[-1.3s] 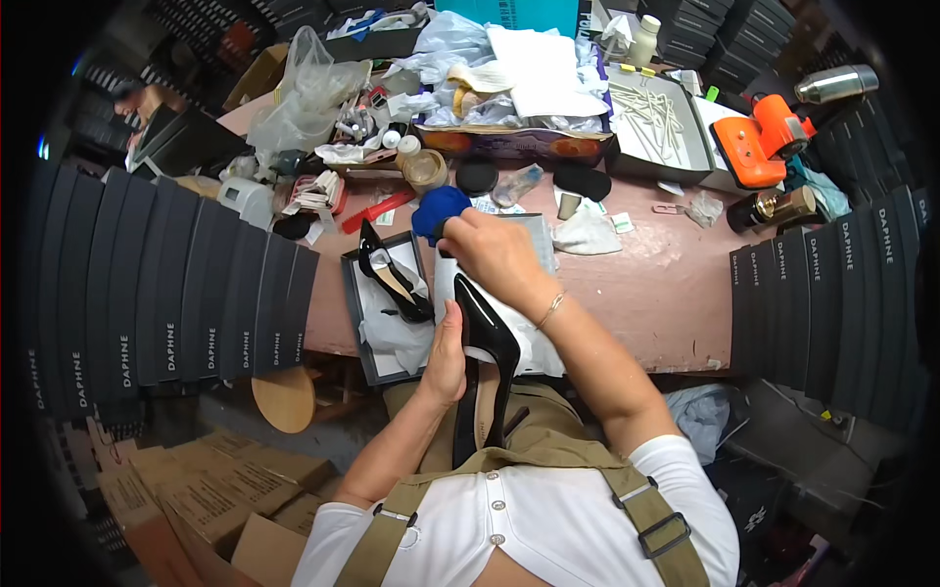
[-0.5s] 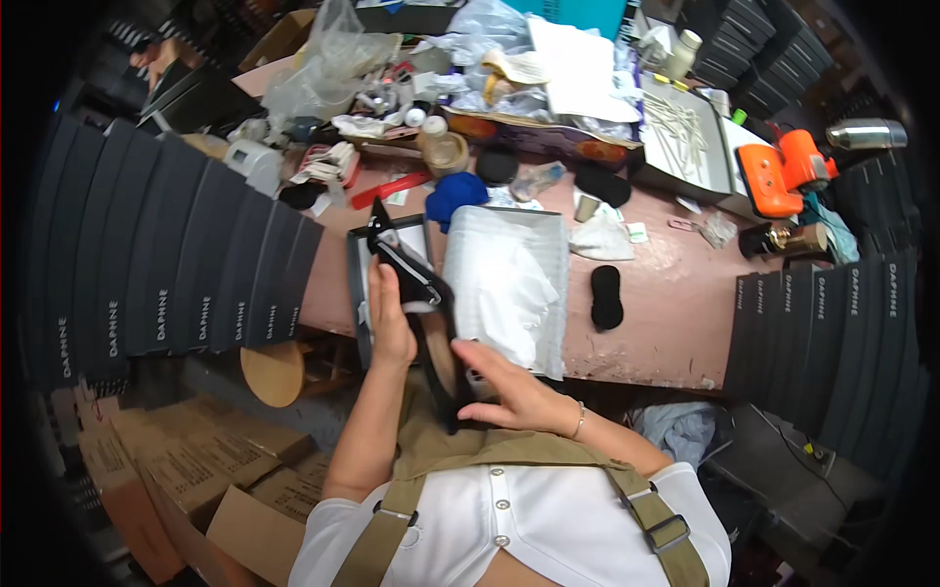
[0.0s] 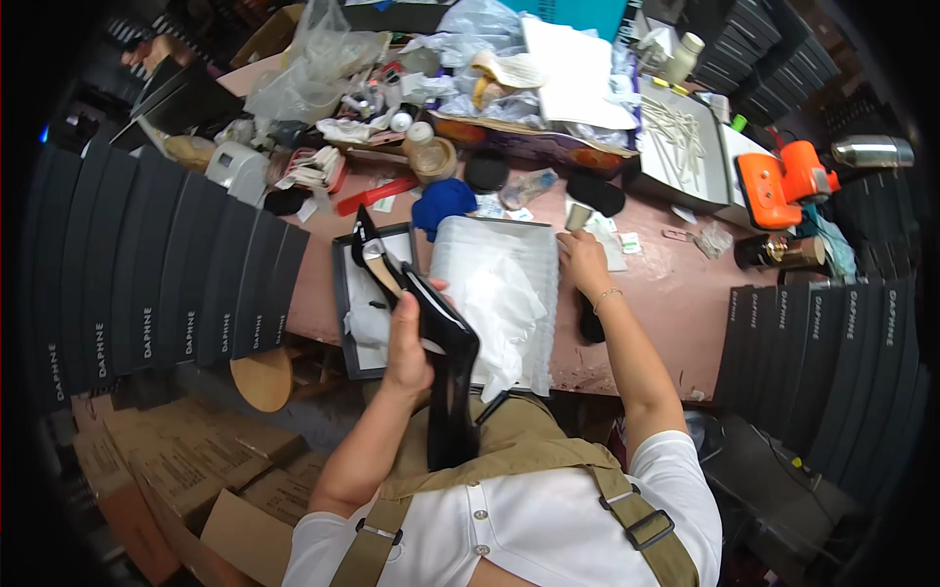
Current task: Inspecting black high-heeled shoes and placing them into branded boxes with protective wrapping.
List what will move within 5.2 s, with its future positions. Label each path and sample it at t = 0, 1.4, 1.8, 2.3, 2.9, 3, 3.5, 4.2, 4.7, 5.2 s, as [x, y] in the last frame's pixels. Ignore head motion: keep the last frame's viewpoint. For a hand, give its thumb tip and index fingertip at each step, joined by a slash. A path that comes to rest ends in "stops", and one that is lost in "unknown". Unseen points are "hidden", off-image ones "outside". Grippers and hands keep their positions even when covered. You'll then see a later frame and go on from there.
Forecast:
black patent high-heeled shoe: [449, 360] [468, 360] [451, 344] [470, 339] [484, 287] stops
black patent high-heeled shoe: [374, 258] [374, 258] [374, 258] [374, 258] [364, 286] [380, 307] [412, 330] [405, 342] [430, 337] [465, 346]
white wiping cloth: [604, 242] [552, 265] [595, 252] [595, 252] [595, 252] [595, 252] [595, 252] [595, 252] [595, 252] [586, 250]
left hand: [398, 290]/[439, 285] [432, 296]/[465, 296] [390, 284]/[417, 282] [386, 296]/[390, 283] [354, 295]/[356, 277] [370, 315]/[372, 292] [400, 341]/[405, 316] [404, 330]/[435, 332] [418, 342]/[440, 320] [464, 365]/[468, 338]
right hand: [561, 248]/[562, 240] [563, 240]/[565, 227] [475, 374]/[458, 341] [494, 360]/[478, 337] [471, 339]/[469, 305] [458, 341]/[461, 298] [451, 388]/[451, 331] [478, 365]/[465, 355] [531, 345]/[523, 341] [581, 238]/[582, 230]

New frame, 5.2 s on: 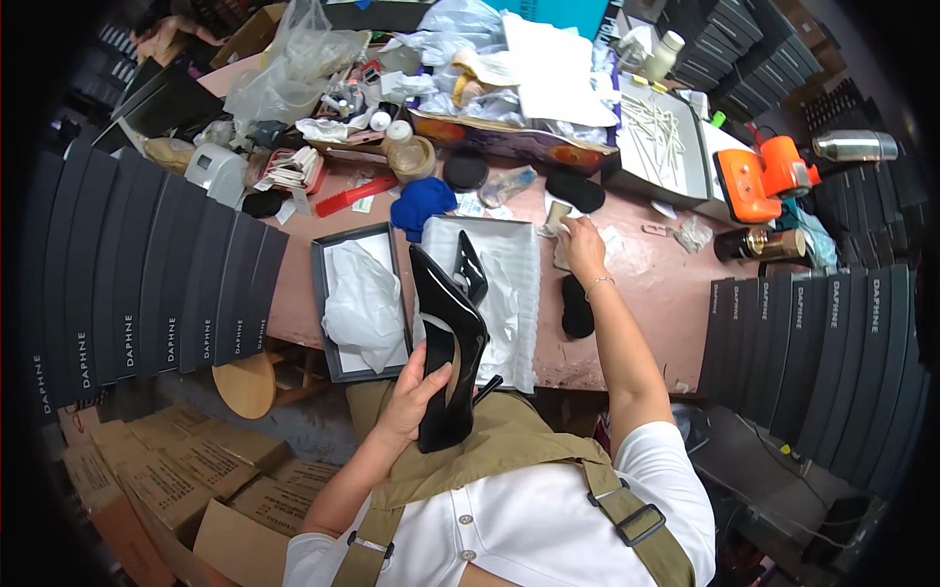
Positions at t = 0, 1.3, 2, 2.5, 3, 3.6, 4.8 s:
black patent high-heeled shoe: [449, 345] [448, 355] [439, 357] [435, 355] [429, 359] [436, 363] [432, 356]
white wiping cloth: [567, 247] [494, 390] [497, 381] [451, 361] [482, 381] [462, 402] [497, 383]
right hand: [562, 234]/[562, 227] [471, 422]/[464, 409] [471, 425]/[465, 422] [463, 372]/[463, 365] [459, 413]/[451, 398] [464, 425]/[459, 417] [456, 426]/[450, 417]

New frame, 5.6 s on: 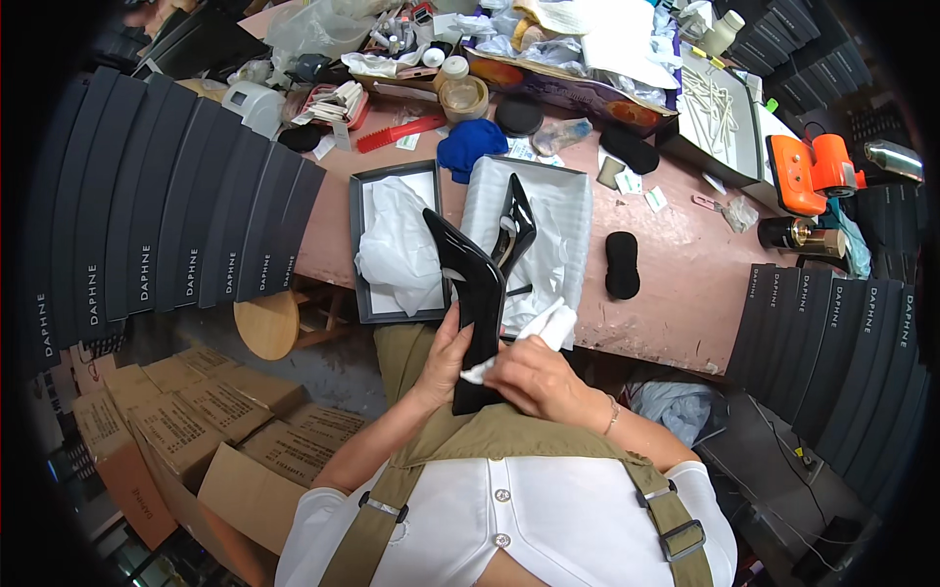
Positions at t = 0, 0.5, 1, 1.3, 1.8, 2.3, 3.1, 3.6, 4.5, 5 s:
black patent high-heeled shoe: [474, 304] [474, 303] [461, 291] [456, 275] [457, 278] [418, 250] [412, 260] [451, 274] [421, 292] [570, 278]
black oval sponge: [621, 264] [621, 264] [618, 262] [558, 288] [554, 294] [550, 301] [492, 275] [544, 333] [601, 261] [611, 249]
white wiping cloth: [539, 332] [591, 235] [621, 175] stops
left hand: [475, 323]/[476, 292] [475, 316]/[481, 292] [466, 292]/[474, 272] [464, 280]/[461, 257] [468, 291]/[459, 272] [412, 251]/[426, 229] [397, 247]/[435, 230] [383, 250]/[416, 238] [346, 259]/[401, 229] [479, 256]/[484, 229]
right hand: [496, 374]/[491, 364] [598, 214]/[603, 207] [619, 250]/[633, 232] [553, 311]/[562, 283] [472, 335]/[485, 330] [540, 298]/[539, 286] [479, 331]/[476, 279] [550, 290]/[526, 272] [581, 282]/[598, 241] [573, 323]/[569, 288]

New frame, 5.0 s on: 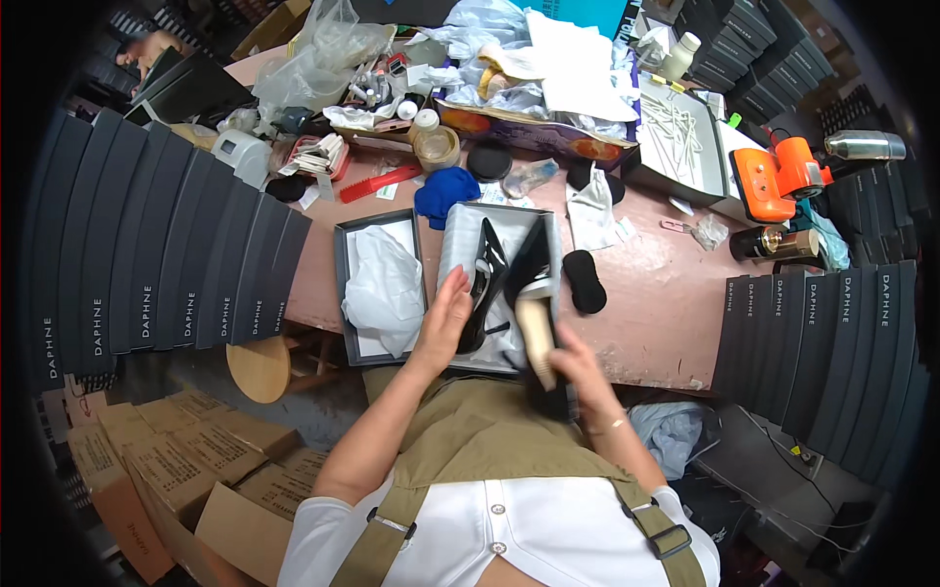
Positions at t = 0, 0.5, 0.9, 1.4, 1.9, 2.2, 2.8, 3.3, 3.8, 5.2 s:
black patent high-heeled shoe: [485, 282] [505, 287] [503, 285] [488, 347] [476, 346] [480, 362] [426, 305] [425, 308] [413, 308] [499, 279]
black patent high-heeled shoe: [536, 311] [618, 314] [606, 310] stops
black oval sponge: [585, 282] [585, 282] [587, 260] [535, 342] [537, 257] [536, 218] [609, 223] stops
left hand: [458, 298]/[463, 272] [486, 303]/[472, 276] [491, 312]/[485, 288] [494, 331]/[501, 319] [491, 346]/[494, 337] [497, 353]/[492, 334] [420, 297]/[412, 278] [418, 324]/[378, 278] [397, 325]/[431, 314] [425, 343]/[427, 321]
right hand: [550, 355]/[545, 322] [613, 294]/[630, 271] [589, 268]/[595, 247] [542, 350]/[550, 331] [477, 344]/[489, 341] [528, 194]/[535, 190] [477, 379]/[485, 304] [471, 400]/[478, 309] [465, 387]/[462, 311] [526, 355]/[520, 318]

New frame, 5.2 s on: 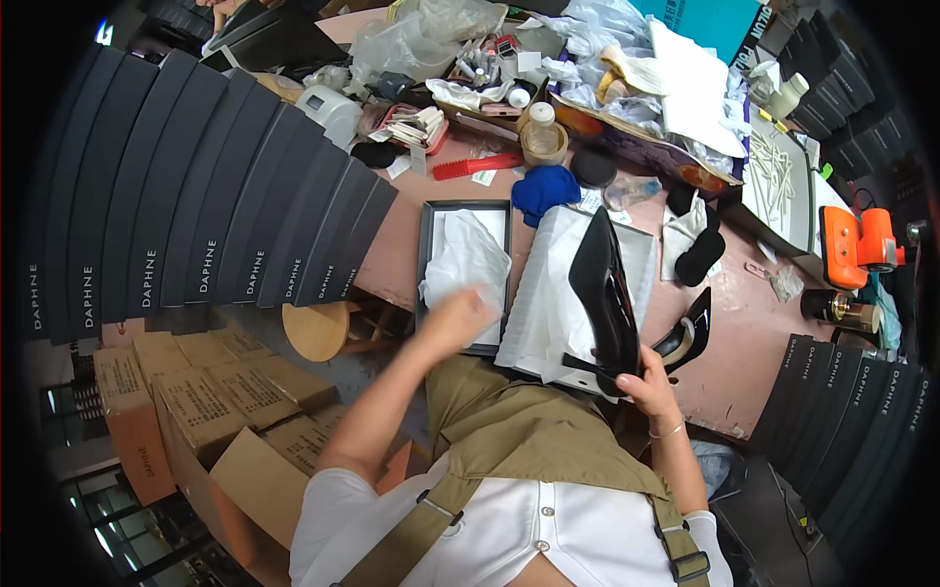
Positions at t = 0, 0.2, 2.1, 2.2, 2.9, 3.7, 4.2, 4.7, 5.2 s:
black patent high-heeled shoe: [605, 308] [595, 303] [480, 391] [483, 398] hidden hidden hidden hidden hidden
black patent high-heeled shoe: [683, 336] [683, 336] [683, 336] [683, 336] [683, 336] [683, 336] [683, 336] [683, 336] [694, 362]
white shoe dust bag: [466, 264] [468, 280] [337, 423] [336, 432] [508, 414] [685, 421] [649, 362] [605, 319] [563, 344]
white shoe dust bag: [561, 301] [561, 301] [561, 301] [561, 301] [561, 301] [561, 301] [579, 281] [639, 134] [594, 236]
left hand: [501, 344]/[506, 320] [471, 238]/[466, 230] [410, 328]/[427, 308] [414, 334]/[434, 318] [488, 454]/[511, 424] [595, 286]/[596, 259] [586, 242]/[597, 225] [540, 124]/[525, 141] [539, 189]/[561, 157]
right hand: [603, 380]/[602, 339] [620, 380]/[597, 348] [486, 395]/[480, 382] [491, 396]/[481, 381] [499, 361]/[505, 332] [661, 423]/[669, 392] [595, 360]/[598, 333] [559, 330]/[580, 305] [659, 390]/[685, 384]

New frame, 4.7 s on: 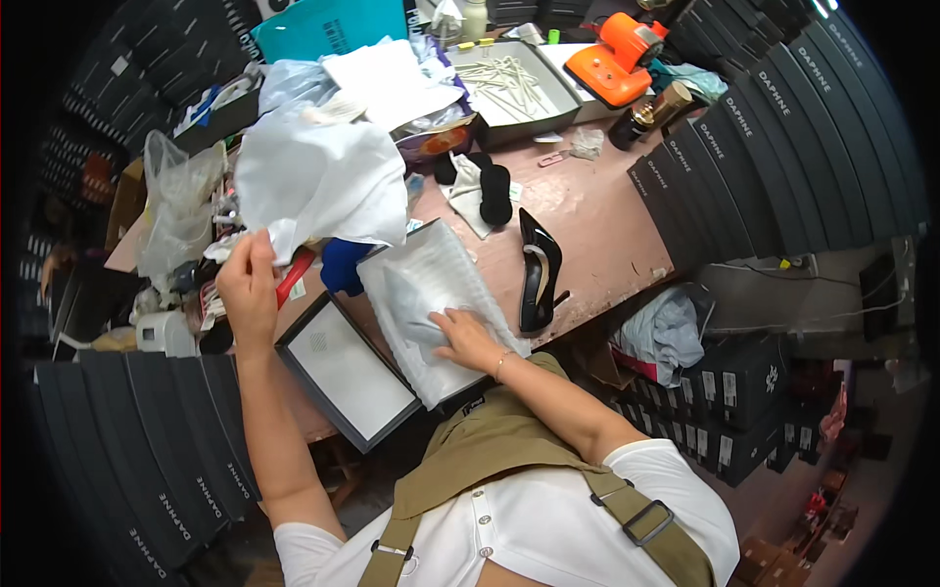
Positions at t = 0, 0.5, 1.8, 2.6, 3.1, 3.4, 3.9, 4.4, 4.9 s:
black patent high-heeled shoe: [539, 273] [557, 267] [506, 348] hidden hidden hidden hidden hidden hidden
white shoe dust bag: [423, 320] [386, 371] [386, 371] [386, 371] [391, 330] hidden hidden hidden hidden
white shoe dust bag: [320, 179] [355, 277] [412, 311] [580, 261] [578, 278] [578, 278] [578, 278] [578, 278] [584, 256]
white foam wrapping sheet: [441, 291] [441, 291] [441, 291] [441, 291] [433, 313] [423, 317] [414, 317] [440, 311] [447, 321]
left hand: [267, 234]/[271, 254] [307, 277]/[301, 242] [452, 392]/[464, 352] [473, 402]/[473, 419] [411, 399]/[427, 408] [465, 396]/[457, 387] [431, 377]/[430, 375] [451, 315]/[431, 296] [455, 293]/[444, 281]
right hand: [440, 349]/[437, 317] [552, 313]/[566, 289] [551, 345]/[507, 340] [561, 301]/[558, 286] [452, 342]/[451, 319] [439, 344]/[435, 321] [441, 356]/[443, 336] [471, 378]/[462, 357] [601, 253]/[598, 241]

